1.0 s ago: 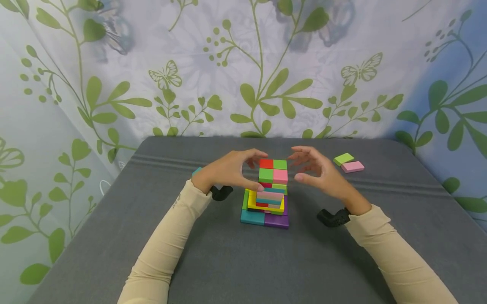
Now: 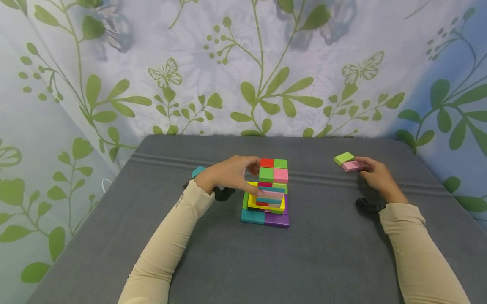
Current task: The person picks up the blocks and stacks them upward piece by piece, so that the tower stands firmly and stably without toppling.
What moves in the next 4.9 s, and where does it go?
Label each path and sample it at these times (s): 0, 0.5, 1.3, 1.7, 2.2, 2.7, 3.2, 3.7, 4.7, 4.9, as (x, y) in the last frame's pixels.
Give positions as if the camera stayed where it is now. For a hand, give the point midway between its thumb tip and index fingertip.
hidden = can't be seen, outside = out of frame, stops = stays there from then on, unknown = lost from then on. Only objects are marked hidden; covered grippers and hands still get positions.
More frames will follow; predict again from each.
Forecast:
pink rectangular block: (352, 166) (349, 170) (318, 154) (298, 155) (280, 156) (274, 160) stops
lime green rectangular block: (344, 158) (344, 158) (344, 158) (344, 158) (344, 158) (344, 158) (344, 158) (344, 158) (337, 165) (333, 170)
right hand: (364, 166) (359, 171) (328, 157) (309, 158) (290, 159) (284, 161) (288, 156) (325, 144) (348, 165) (342, 172)

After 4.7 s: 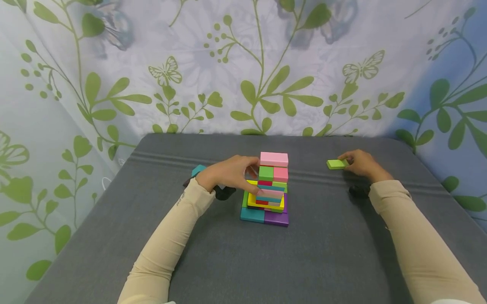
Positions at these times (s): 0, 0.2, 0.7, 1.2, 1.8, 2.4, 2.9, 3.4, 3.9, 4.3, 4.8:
lime green rectangular block: (337, 164) (333, 169) (317, 167) (303, 153) (274, 171) stops
left hand: (266, 183) (266, 183) (266, 183) (266, 183) (265, 181) (268, 169) (269, 163) unknown
right hand: (348, 164) (342, 171) (326, 171) (316, 161) (288, 173) (285, 172) (288, 164) stops

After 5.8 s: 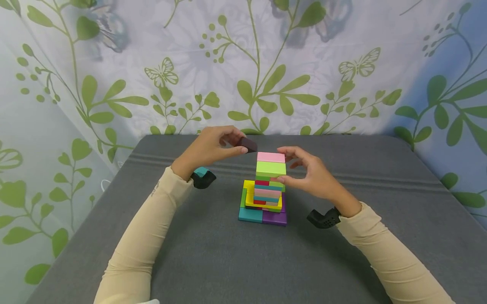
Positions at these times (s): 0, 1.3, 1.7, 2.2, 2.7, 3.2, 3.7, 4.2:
dark brown triangular block: (247, 144) (273, 153) stops
teal triangular block: (200, 171) (200, 171) (200, 171) (200, 171) (204, 167) (224, 154) (262, 162) (271, 164)
left hand: (248, 148) (275, 150) (237, 147) (206, 162) (206, 168) (232, 155) (266, 163) (274, 166)

